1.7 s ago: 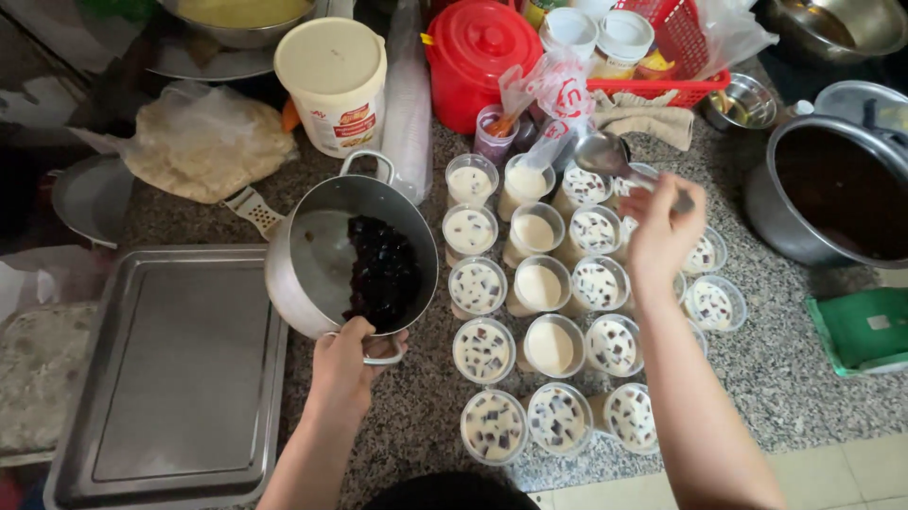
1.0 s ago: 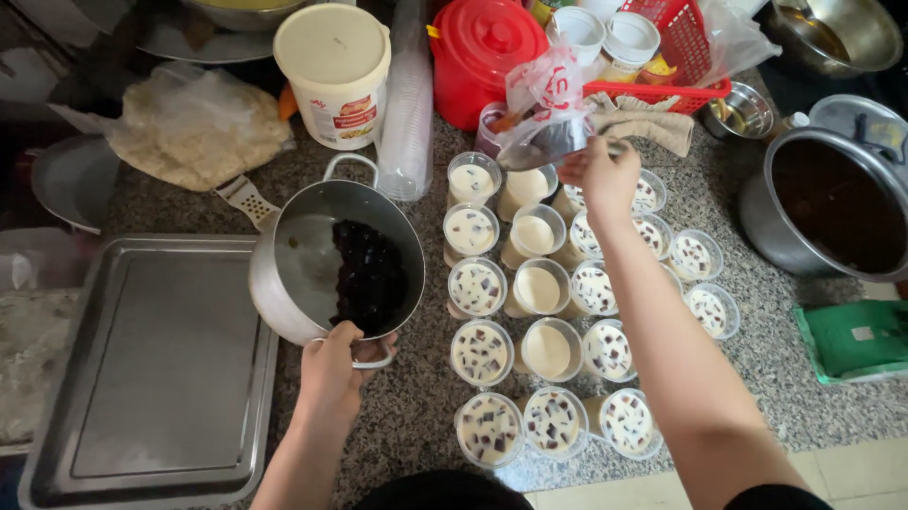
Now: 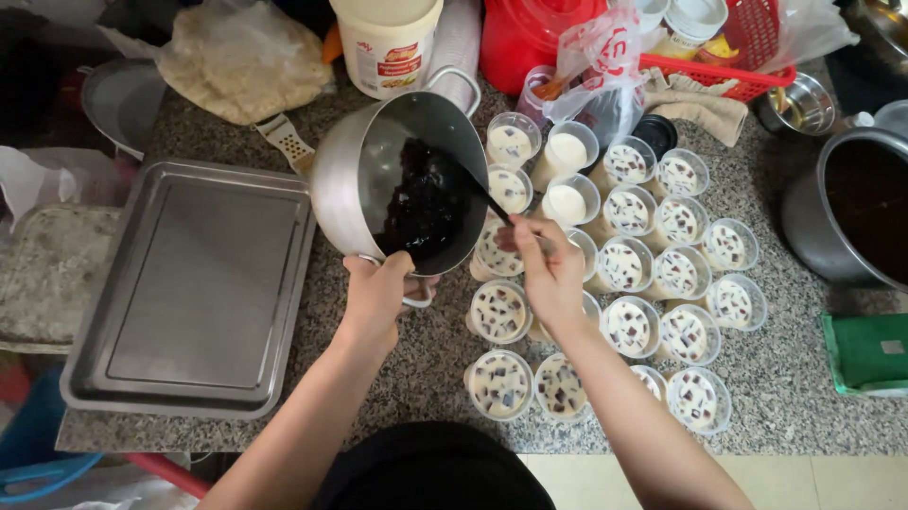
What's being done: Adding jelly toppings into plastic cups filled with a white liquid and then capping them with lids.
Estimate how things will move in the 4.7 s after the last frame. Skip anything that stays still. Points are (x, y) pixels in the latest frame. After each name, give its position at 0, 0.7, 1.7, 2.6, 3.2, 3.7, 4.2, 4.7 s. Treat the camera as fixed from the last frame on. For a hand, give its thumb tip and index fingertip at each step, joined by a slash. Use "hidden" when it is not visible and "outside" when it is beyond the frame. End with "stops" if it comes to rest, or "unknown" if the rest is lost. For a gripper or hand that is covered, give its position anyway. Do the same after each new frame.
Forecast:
small aluminium pot with two handles: (402, 184) (422, 177) (408, 176) (418, 188) (430, 190) (427, 184) (417, 185) (416, 194)
metal serving spoon: (490, 203) (503, 218) (623, 168) (493, 205) (486, 244) (566, 219) (620, 224) (602, 228)
left hand: (411, 260)/(365, 261) (432, 250)/(429, 252) (419, 245)/(419, 246) (427, 259)/(383, 258) (434, 266)/(401, 260) (447, 245)/(413, 253) (433, 253)/(425, 260) (425, 268)/(398, 269)
right hand: (517, 228)/(506, 217) (589, 229)/(568, 224) (678, 181)/(665, 180) (540, 246)/(530, 238) (574, 249)/(552, 248) (664, 241)/(639, 234) (684, 245)/(669, 243) (685, 279)/(664, 266)

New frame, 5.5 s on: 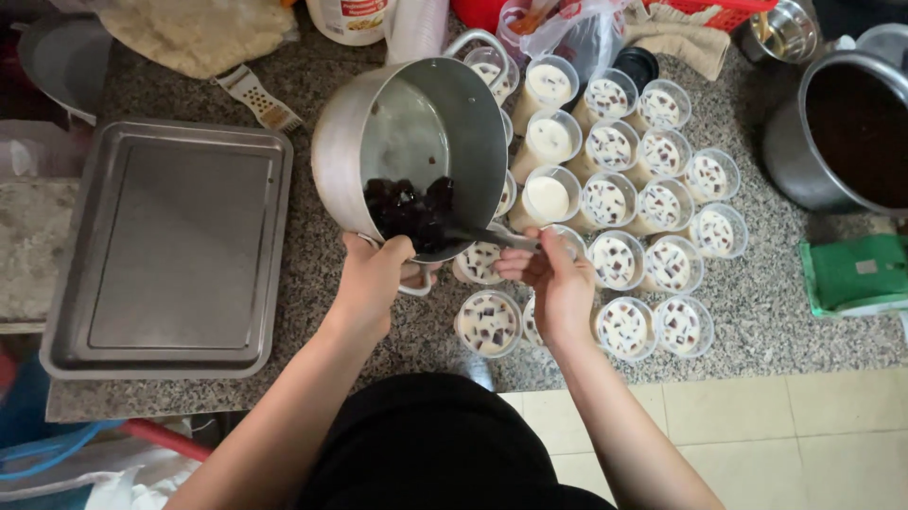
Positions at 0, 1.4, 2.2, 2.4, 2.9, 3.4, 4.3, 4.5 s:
small aluminium pot with two handles: (410, 159) (383, 150) (407, 182) (403, 187) (394, 193) (410, 193) (386, 179) (383, 183)
metal serving spoon: (480, 232) (615, 215) (489, 215) (466, 249) (469, 277) (488, 262) (602, 292) (610, 290)
left hand: (418, 242)/(368, 226) (398, 235)/(390, 238) (398, 272)/(333, 235) (399, 277)/(341, 251) (392, 288)/(365, 256) (406, 290)/(397, 264) (386, 270)/(385, 265) (383, 271)/(382, 265)
right hand: (554, 229)/(528, 233) (641, 271)/(631, 258) (529, 258)/(515, 247) (547, 252)/(521, 253) (534, 275)/(506, 274) (581, 289)/(553, 283) (670, 341)/(645, 328) (644, 357)/(631, 342)

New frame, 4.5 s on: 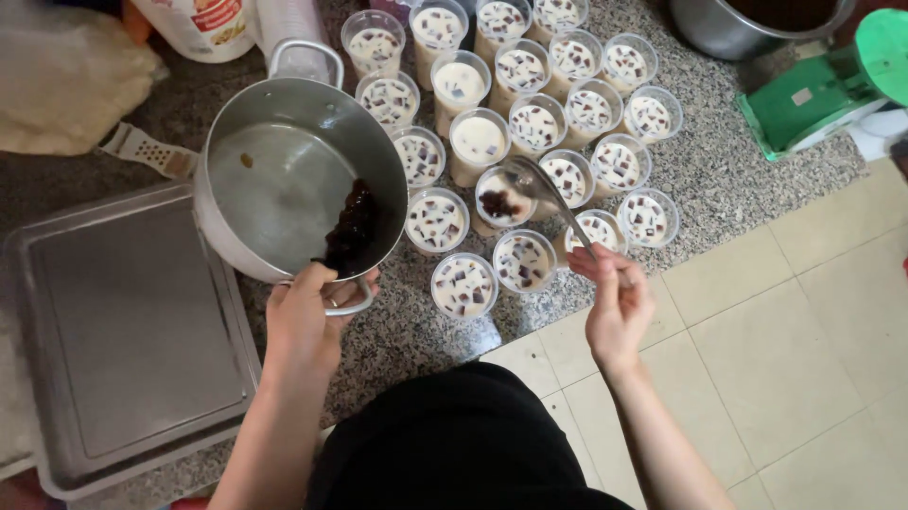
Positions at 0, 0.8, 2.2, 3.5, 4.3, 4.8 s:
small aluminium pot with two handles: (301, 180) (318, 184) (318, 201) (312, 197) (317, 228) (360, 228)
metal serving spoon: (559, 207) (426, 239) (387, 205) (386, 237) (412, 250) (636, 264)
left hand: (333, 265)/(332, 260) (333, 287)/(326, 246) (313, 299)/(259, 258) (285, 308)/(281, 255) (312, 322)/(299, 286) (370, 316)/(364, 298)
right hand: (609, 259)/(594, 248) (502, 274)/(483, 266) (431, 241)/(417, 233) (446, 272)/(429, 269) (517, 227)/(492, 240) (749, 306)/(721, 295)

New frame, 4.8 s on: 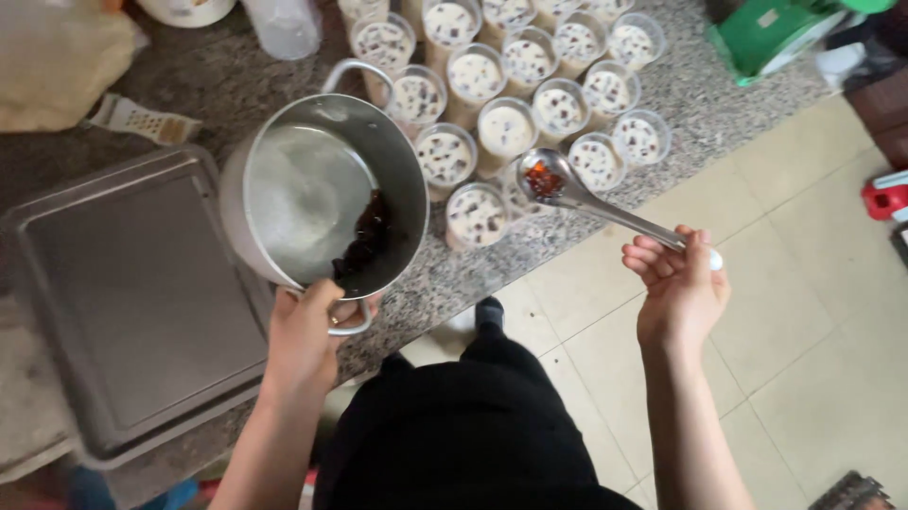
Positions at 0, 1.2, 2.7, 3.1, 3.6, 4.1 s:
small aluminium pot with two handles: (325, 195) (276, 192) (301, 167) (300, 165) (330, 176) (294, 193)
metal serving spoon: (603, 210) (550, 117) (380, 199) (491, 137) (608, 74) (637, 79)
left hand: (345, 284)/(337, 267) (322, 297)/(314, 273) (326, 269)/(311, 238) (335, 262)/(321, 257) (361, 265)/(350, 266) (330, 293)/(323, 282)
right hand: (710, 236)/(684, 230) (632, 130)/(610, 129) (473, 138)/(453, 157) (616, 121)/(587, 129) (700, 78)/(678, 82) (737, 86)/(711, 88)

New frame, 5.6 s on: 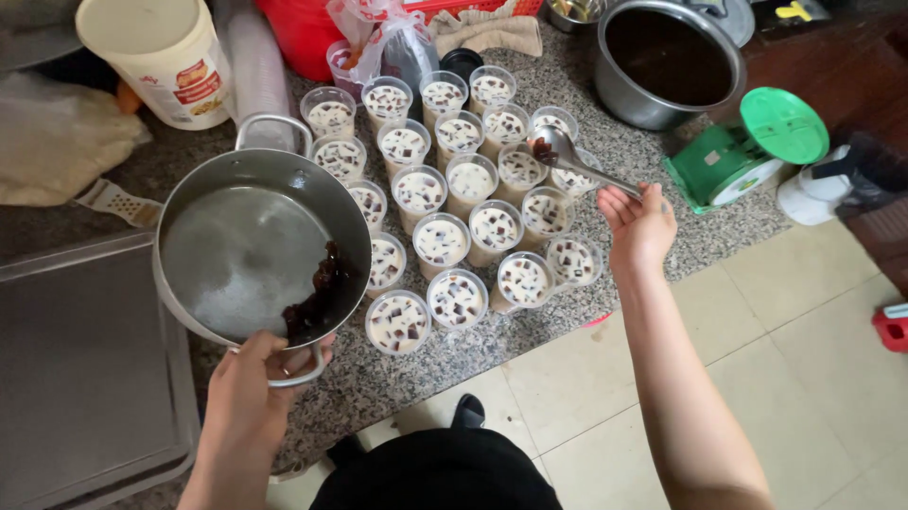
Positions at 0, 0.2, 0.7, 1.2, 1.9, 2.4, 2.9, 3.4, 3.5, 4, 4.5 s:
small aluminium pot with two handles: (263, 249) (271, 246) (263, 249) (260, 251) (253, 264) (239, 285) (230, 287) (201, 296) (192, 296) (218, 254) (230, 222)
metal serving spoon: (589, 171) (593, 164) (605, 146) (479, 258) (321, 295) (378, 297) (496, 227) (446, 202) (436, 206) (469, 125) (460, 134)
left hand: (272, 347)/(276, 328) (280, 346)/(286, 329) (280, 349)/(280, 333) (288, 345)/(258, 322) (266, 366)/(241, 321) (260, 366)/(246, 361) (253, 368)/(236, 364) (225, 385)/(224, 361) (222, 385)/(236, 353) (241, 343)/(247, 328) (248, 308)/(249, 290)
right hand: (660, 187)/(642, 186) (653, 179)/(641, 179) (660, 172)/(652, 170) (597, 261)/(571, 260) (396, 246)/(386, 259) (480, 277)/(462, 294) (587, 245)/(573, 252) (516, 218)/(499, 221) (506, 219)/(487, 222) (519, 145)/(512, 146) (504, 148)/(500, 154)

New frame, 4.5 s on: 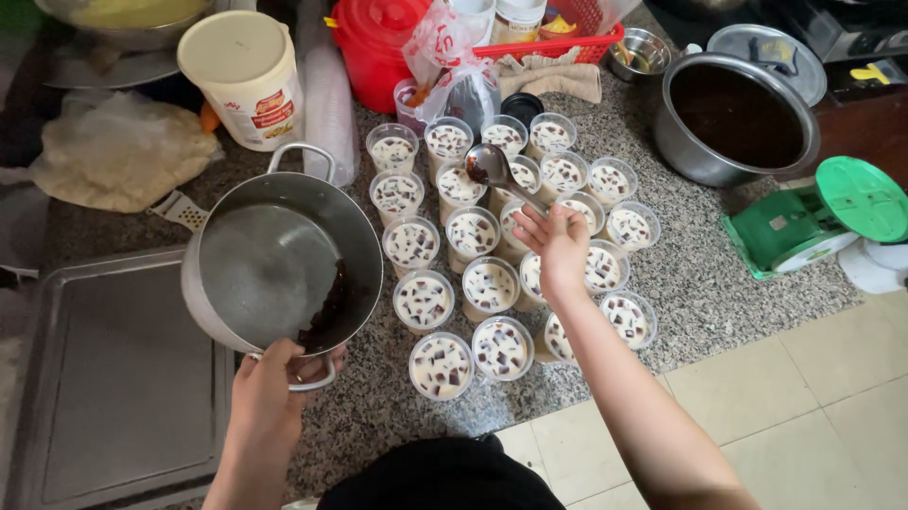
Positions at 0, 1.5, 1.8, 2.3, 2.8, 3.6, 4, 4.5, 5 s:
small aluminium pot with two handles: (282, 265) (271, 248) (275, 237) (391, 198) (481, 148) (513, 161) (512, 167) (505, 167) (504, 158)
metal serving spoon: (514, 188) (389, 231) (370, 247) (459, 256) (618, 210) (548, 241) (523, 229) (535, 254) (553, 271)
left hand: (291, 354)/(293, 333) (273, 355)/(243, 305) (269, 354)/(228, 304) (367, 295)/(322, 255) (464, 222)/(405, 194) (478, 229)/(429, 187) (469, 232)/(421, 185) (464, 230)/(415, 186) (466, 221)/(417, 174)
right hand: (559, 207)/(553, 211) (488, 238)/(468, 241) (449, 267)/(432, 265) (511, 309)/(508, 308) (665, 303)/(680, 287) (579, 303)/(564, 269) (538, 267)/(539, 250) (546, 289)/(546, 273) (568, 311)/(569, 292)

